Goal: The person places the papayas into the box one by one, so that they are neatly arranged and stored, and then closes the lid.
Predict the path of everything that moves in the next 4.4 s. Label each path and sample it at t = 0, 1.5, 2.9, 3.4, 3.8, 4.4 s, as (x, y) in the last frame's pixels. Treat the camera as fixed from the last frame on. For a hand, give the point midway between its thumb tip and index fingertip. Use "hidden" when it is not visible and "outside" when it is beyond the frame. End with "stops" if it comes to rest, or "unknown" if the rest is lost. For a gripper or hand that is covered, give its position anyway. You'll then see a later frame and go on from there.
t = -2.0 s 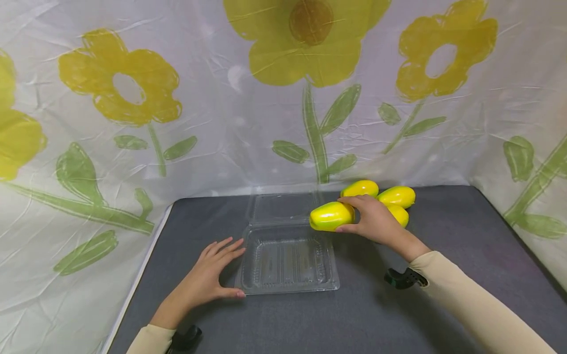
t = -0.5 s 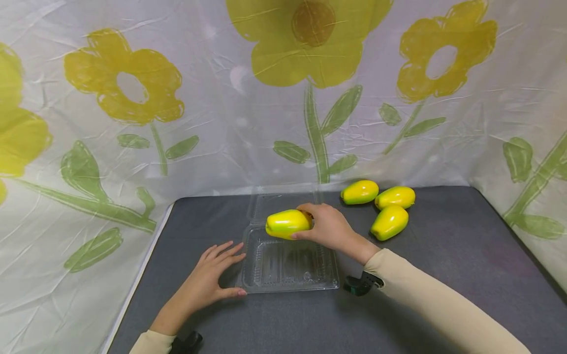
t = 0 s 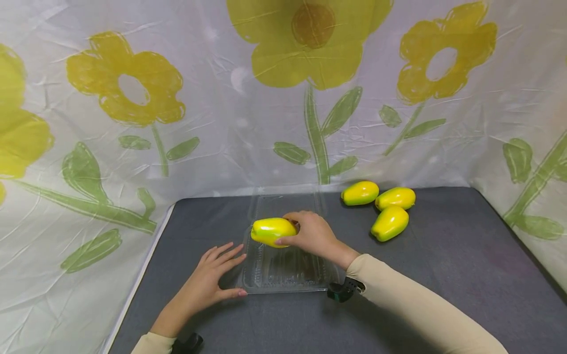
yellow-green papaya: (274, 232) (267, 242) stops
right hand: (275, 231) (268, 241) (268, 242) (268, 243) (270, 244) (282, 240)

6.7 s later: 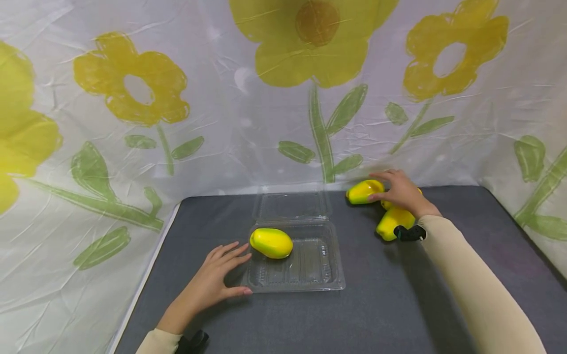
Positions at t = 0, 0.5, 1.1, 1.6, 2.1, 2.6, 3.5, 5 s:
yellow-green papaya: (364, 192) (365, 192) (365, 191) (365, 191) (364, 191) (364, 188) (362, 192) (345, 209)
right hand: (363, 187) (365, 186) (365, 188) (365, 188) (364, 188) (364, 186) (364, 190) (348, 208)

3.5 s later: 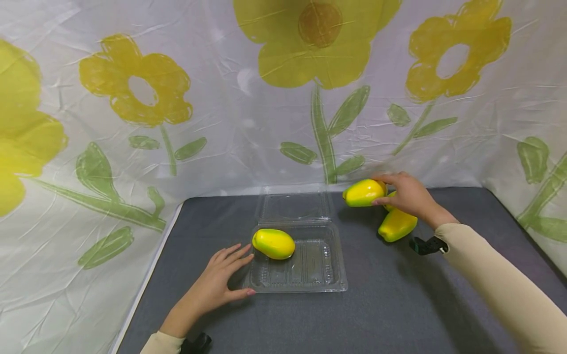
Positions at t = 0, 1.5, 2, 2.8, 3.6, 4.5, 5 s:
yellow-green papaya: (364, 193) (347, 210) (339, 218) (326, 224) (315, 231) (312, 237) (311, 238)
right hand: (366, 191) (350, 209) (341, 217) (329, 223) (317, 229) (314, 235) (312, 236)

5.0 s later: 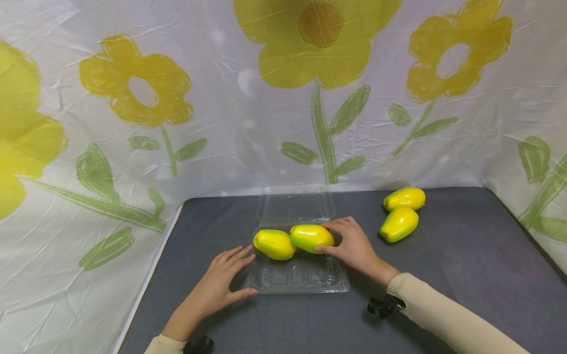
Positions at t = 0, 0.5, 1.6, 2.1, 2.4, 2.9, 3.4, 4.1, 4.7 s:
right hand: (313, 237) (312, 240) (313, 242) (316, 239) (323, 235) (346, 228) (368, 223) (389, 221) (394, 220)

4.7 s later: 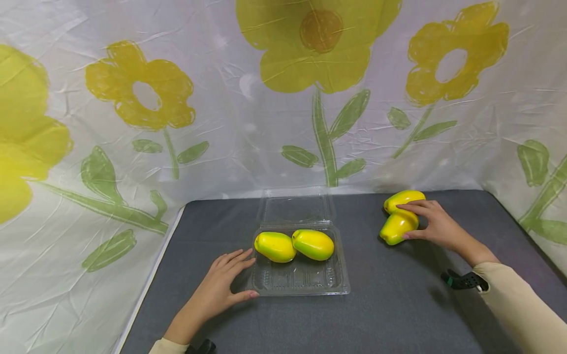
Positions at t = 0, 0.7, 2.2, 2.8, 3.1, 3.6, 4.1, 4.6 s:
yellow-green papaya: (400, 227) (399, 227) (398, 228) (395, 229) (395, 231) (392, 233) (389, 235) (384, 236)
right hand: (394, 222) (395, 223) (397, 223) (395, 225) (395, 226) (392, 229) (389, 231) (383, 234)

